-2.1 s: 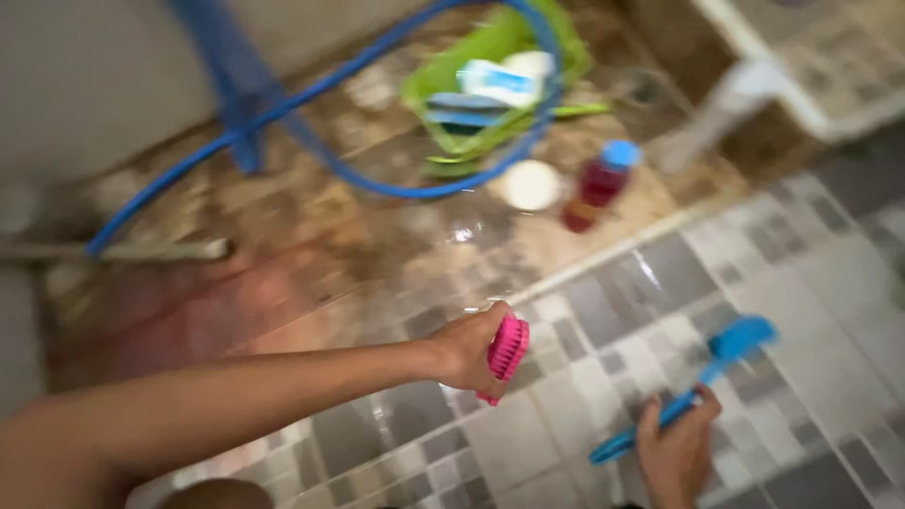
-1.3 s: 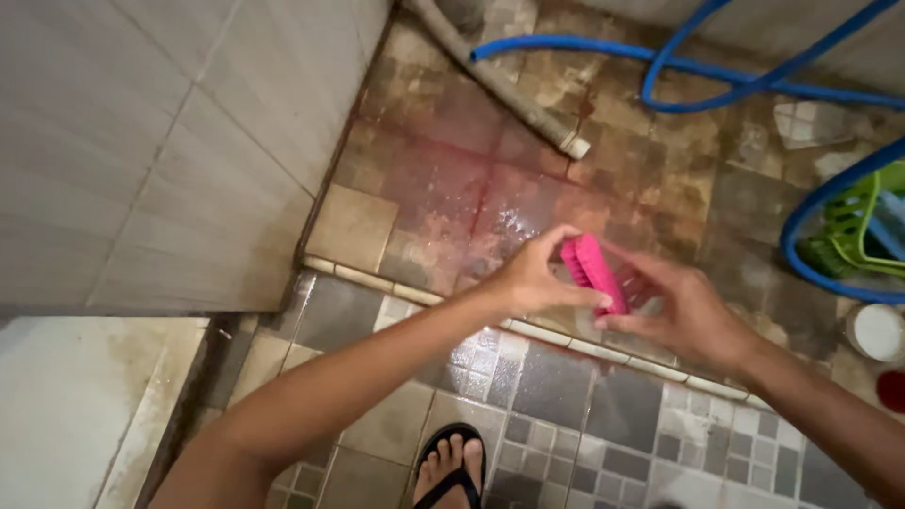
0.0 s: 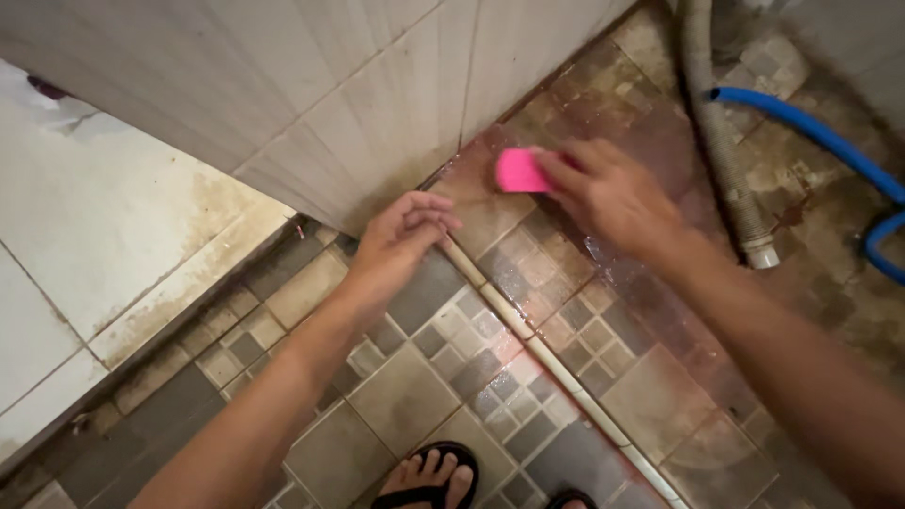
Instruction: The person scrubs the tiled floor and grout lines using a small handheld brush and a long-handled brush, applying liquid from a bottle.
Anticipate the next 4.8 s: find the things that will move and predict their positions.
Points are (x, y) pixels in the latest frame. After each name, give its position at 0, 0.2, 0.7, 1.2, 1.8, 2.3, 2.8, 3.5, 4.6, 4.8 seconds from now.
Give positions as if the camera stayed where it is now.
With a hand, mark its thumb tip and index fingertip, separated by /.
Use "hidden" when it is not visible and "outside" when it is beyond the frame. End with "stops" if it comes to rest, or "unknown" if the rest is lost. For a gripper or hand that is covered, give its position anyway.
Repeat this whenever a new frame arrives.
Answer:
small pink scrub brush: (529, 171) (681, 222) (656, 254) (531, 186) (397, 224) (386, 273) (368, 288) (374, 277) (395, 310) (346, 263)
left hand: (437, 232)/(448, 209) (454, 222)/(465, 205) (429, 208)/(439, 193) (377, 224)/(388, 209) (329, 272)/(340, 263) (302, 281)/(310, 272) (286, 285)/(293, 278) (327, 272)/(335, 267) (344, 281)/(348, 272) (337, 277)/(342, 269)
right hand: (557, 195)/(539, 157) (672, 263)/(699, 202) (622, 270)/(660, 270) (518, 217)/(536, 171) (422, 259)/(396, 214) (429, 301)/(388, 261) (396, 311)/(386, 282) (406, 303)/(381, 266) (408, 339)/(397, 304) (368, 287)/(349, 258)

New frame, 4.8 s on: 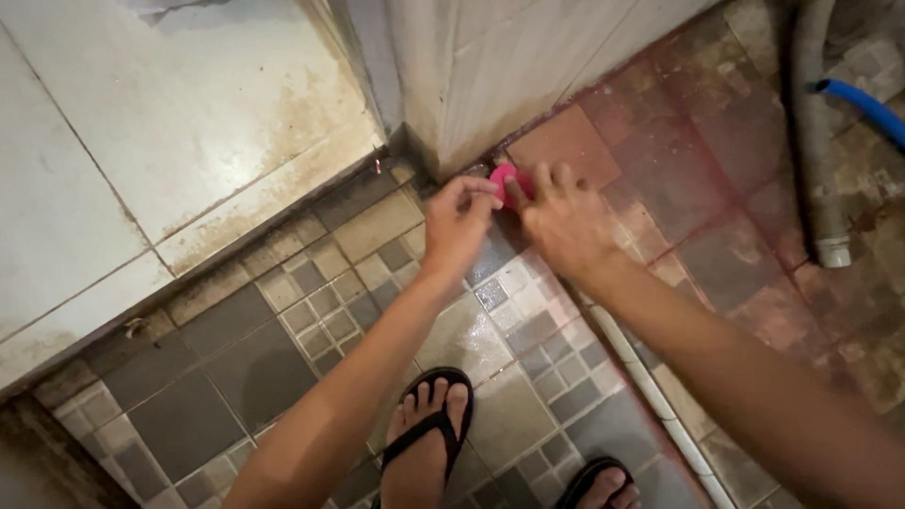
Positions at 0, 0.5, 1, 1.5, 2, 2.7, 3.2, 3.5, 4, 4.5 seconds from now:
small pink scrub brush: (509, 184) (513, 218) (540, 209) (519, 164) (543, 259) (528, 166) (526, 154) (524, 159) (629, 302) (688, 355)
left hand: (488, 198)/(495, 191) (471, 199)/(474, 196) (474, 194)/(480, 189) (486, 194)/(491, 193) (485, 202)/(494, 198) (486, 196)/(492, 191) (488, 187)/(494, 185) (494, 185)/(499, 183) (542, 188)/(547, 185) (614, 229)/(619, 226)
right hand: (529, 215)/(515, 179) (539, 249)/(527, 212) (551, 241)/(544, 198) (538, 190)/(516, 150) (578, 299)/(569, 270) (536, 209)/(525, 164) (536, 189)/(530, 146) (536, 190)/(530, 148) (652, 336)/(627, 293) (708, 388)/(685, 341)

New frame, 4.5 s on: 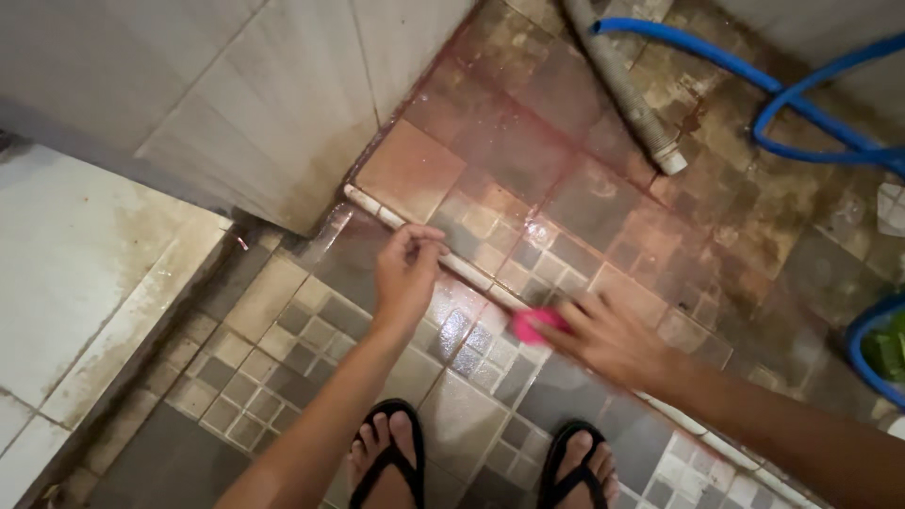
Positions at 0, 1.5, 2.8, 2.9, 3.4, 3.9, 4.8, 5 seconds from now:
small pink scrub brush: (539, 325) (441, 265) (311, 187) (321, 167) (294, 204) (286, 198) (363, 89) (306, 150)
left hand: (433, 240)/(437, 236) (337, 201)/(341, 191) (293, 233)/(301, 223) (290, 233)/(296, 223) (278, 232)/(287, 222) (274, 235)/(282, 226) (259, 234)/(265, 224) (268, 236)/(276, 229)
right hand: (568, 347)/(530, 315) (447, 291)/(438, 257) (337, 210)/(333, 161) (330, 199)/(337, 151) (312, 221)/(310, 173) (314, 217)/(289, 177) (357, 121)/(369, 87) (312, 183)/(312, 141)

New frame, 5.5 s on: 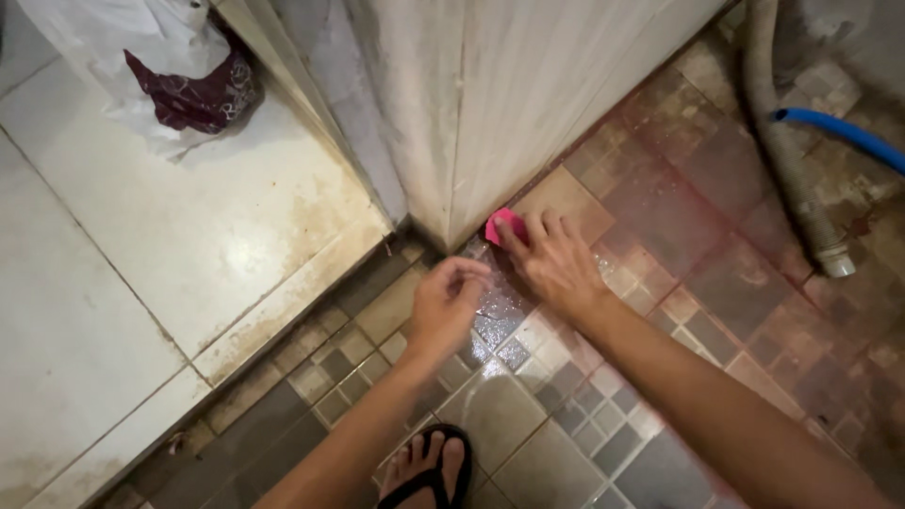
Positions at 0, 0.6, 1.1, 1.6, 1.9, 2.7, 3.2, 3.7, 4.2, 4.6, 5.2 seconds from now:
small pink scrub brush: (505, 229) (499, 234) (526, 251) (504, 234) (525, 227) (538, 248) (611, 318) (578, 287) (797, 465) outside outside
left hand: (479, 281)/(485, 273) (471, 278)/(480, 270) (509, 275)/(516, 267) (485, 276)/(493, 269) (490, 279)/(497, 272) (510, 279)/(515, 274) (500, 280)/(507, 273) (535, 284)/(537, 270) (773, 433)/(817, 418) outside outside
right hand: (523, 257)/(505, 217) (518, 261)/(501, 224) (536, 284)/(527, 240) (518, 267)/(503, 227) (527, 262)/(524, 221) (542, 283)/(535, 240) (627, 360)/(607, 309) (584, 328)/(578, 274) (786, 481)/(810, 433) outside outside

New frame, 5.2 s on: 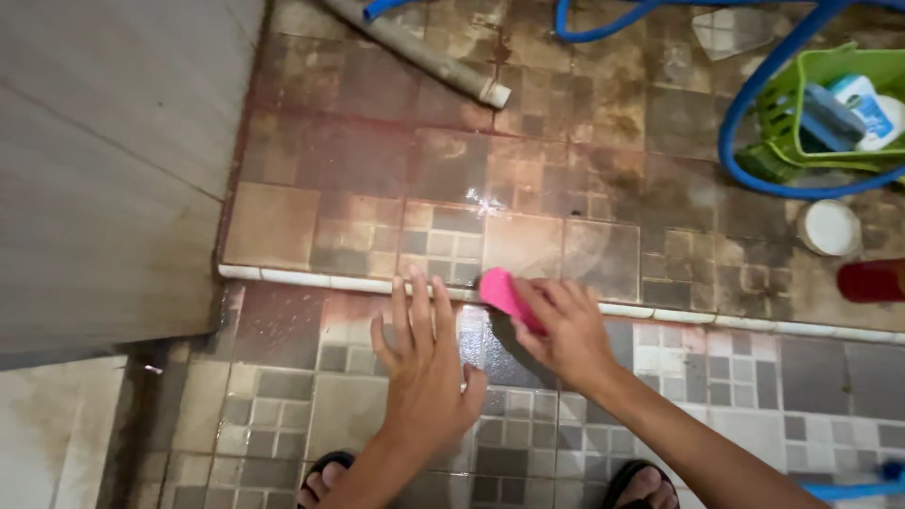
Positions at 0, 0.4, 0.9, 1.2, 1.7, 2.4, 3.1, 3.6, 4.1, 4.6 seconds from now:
small pink scrub brush: (511, 298) (606, 304) (558, 308) (680, 324) (655, 322) (500, 305) (501, 305) (326, 309) (397, 315) (328, 305)
left hand: (473, 372)/(436, 284) (461, 350)/(416, 266) (511, 380)/(500, 289) (493, 360)/(479, 273) (502, 352)/(477, 271) (398, 346)/(335, 279) (341, 329)/(269, 278) unknown
right hand: (518, 323)/(521, 275) (598, 326)/(605, 295) (557, 336)/(567, 302) (663, 337)/(700, 301) (647, 345)/(662, 308) (530, 332)/(496, 297) (535, 325)/(495, 297) (358, 333)/(322, 301) (428, 335)/(390, 307) (363, 329)/(322, 294)

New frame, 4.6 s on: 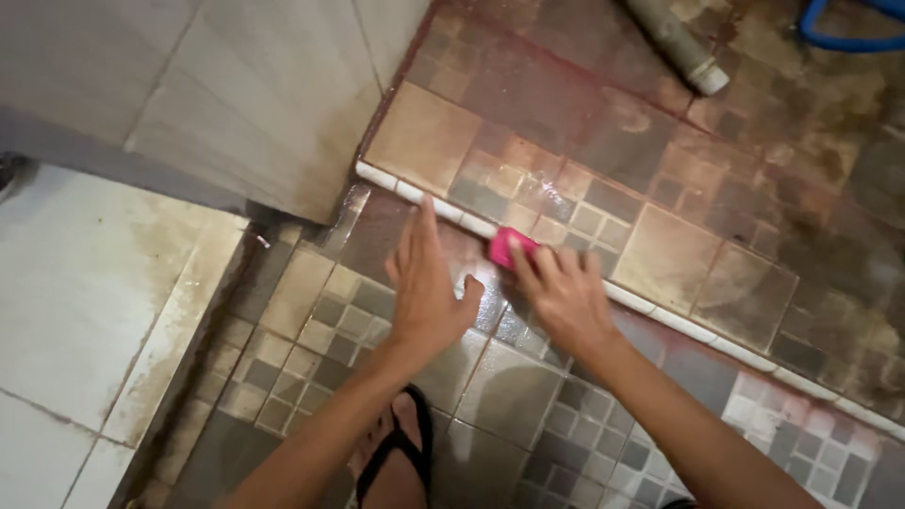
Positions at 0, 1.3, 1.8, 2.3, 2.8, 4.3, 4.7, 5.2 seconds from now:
small pink scrub brush: (513, 250) (346, 184) (321, 185) (404, 214) (674, 330) (790, 381) (711, 344) outside
left hand: (469, 278)/(418, 200) (372, 261)/(299, 200) (335, 255)/(264, 195) (376, 249)/(305, 185) (540, 289)/(500, 209) (759, 357)/(833, 263) (719, 360)/(769, 272) (743, 407)/(810, 330)
right hand: (534, 288)/(518, 238) (360, 217)/(345, 165) (352, 215)/(328, 169) (413, 248)/(402, 203) (684, 361)/(677, 321) (802, 413)/(798, 375) (719, 377)/(722, 338) outside

